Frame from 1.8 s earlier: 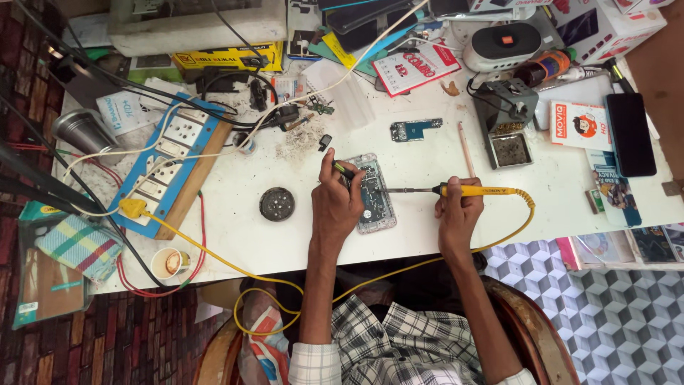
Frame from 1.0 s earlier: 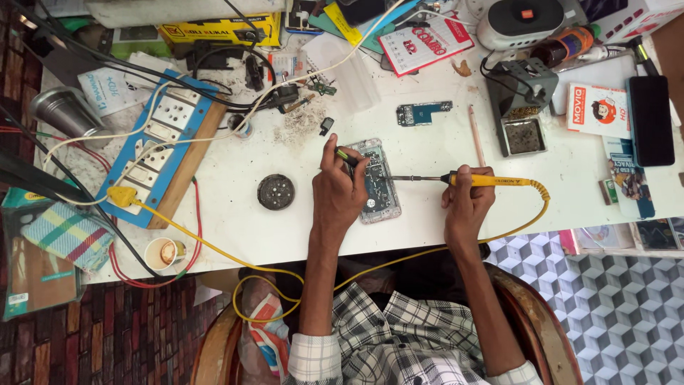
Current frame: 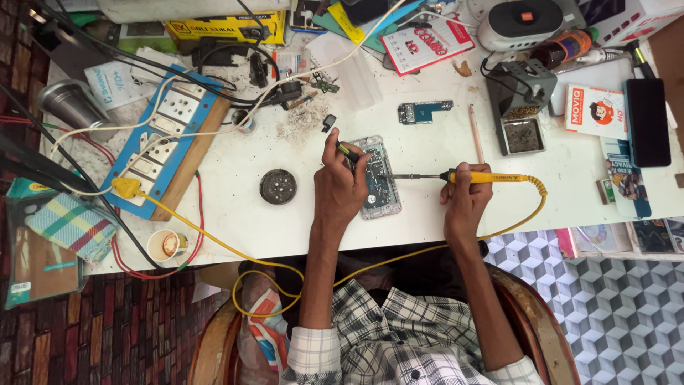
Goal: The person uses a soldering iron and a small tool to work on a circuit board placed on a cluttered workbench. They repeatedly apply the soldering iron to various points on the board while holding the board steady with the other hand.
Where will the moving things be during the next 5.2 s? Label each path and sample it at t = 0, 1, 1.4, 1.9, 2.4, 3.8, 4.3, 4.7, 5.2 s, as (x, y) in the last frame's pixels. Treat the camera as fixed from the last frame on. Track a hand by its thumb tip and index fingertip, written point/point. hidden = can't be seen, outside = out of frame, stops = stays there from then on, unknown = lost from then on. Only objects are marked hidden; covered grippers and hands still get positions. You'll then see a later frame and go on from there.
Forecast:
yellow soldering iron: (462, 176) (458, 177) (464, 176) (462, 177) (473, 179) (519, 173) (527, 172) (484, 164) (469, 171)
right hand: (465, 164)/(461, 175) (466, 164)/(463, 176) (479, 162)/(472, 176) (470, 164)/(465, 177) (497, 174)/(483, 173) (524, 172)/(533, 162) (533, 174)/(537, 172) (493, 156)/(499, 160) (479, 161)/(481, 170)

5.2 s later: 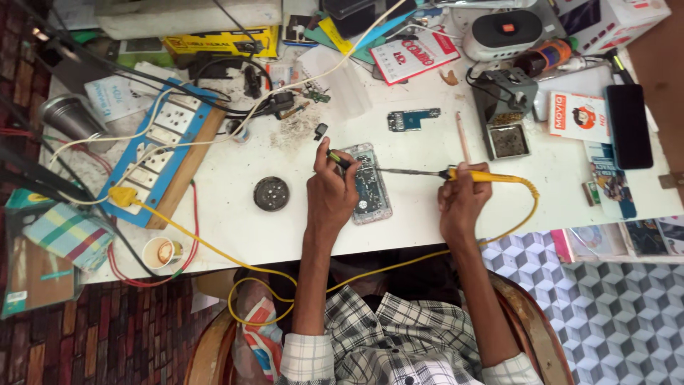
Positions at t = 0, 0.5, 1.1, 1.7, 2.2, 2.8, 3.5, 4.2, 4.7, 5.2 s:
left hand: (355, 164)/(323, 137) (355, 164)/(324, 138) (356, 161)/(324, 135) (355, 165)/(331, 137) (357, 166)/(332, 139) (359, 166)/(344, 143) (359, 162)/(333, 139) (354, 163)/(326, 136) (351, 162)/(335, 140) (351, 162)/(347, 153)
right hand: (463, 165)/(465, 174) (456, 173)/(463, 181) (457, 168)/(465, 179) (449, 167)/(454, 178) (447, 166)/(453, 178) (454, 172)/(456, 175) (448, 167)/(453, 176) (466, 165)/(470, 170) (470, 162)/(467, 168) (470, 161)/(465, 164)

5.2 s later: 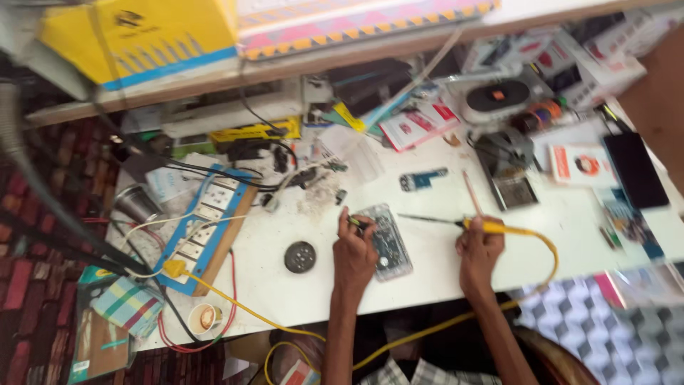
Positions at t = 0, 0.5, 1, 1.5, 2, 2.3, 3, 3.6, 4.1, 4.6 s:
yellow soldering iron: (472, 225) (467, 229) (461, 226) stops
left hand: (369, 226)/(365, 218) (374, 227)/(347, 206) (373, 227)/(347, 208) (375, 227)/(355, 208) (375, 227)/(346, 207) stops
right hand: (478, 219)/(475, 222) (475, 220)/(471, 226) (464, 220)/(461, 224) stops

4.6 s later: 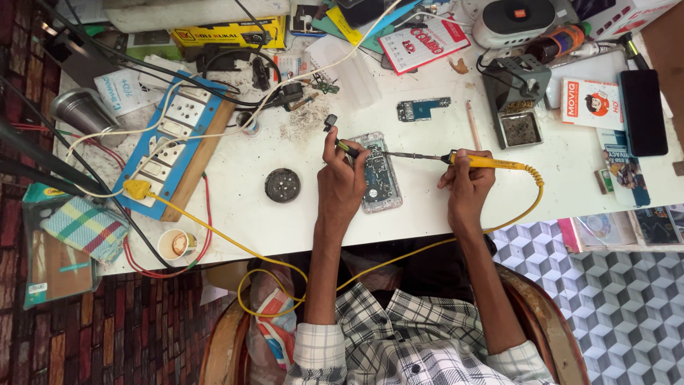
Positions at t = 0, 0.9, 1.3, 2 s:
yellow soldering iron: (457, 159) (457, 162) (463, 164) (468, 184)
right hand: (463, 151)/(459, 157) (461, 152)/(460, 159) (471, 156)/(468, 161) (477, 173)/(477, 182)

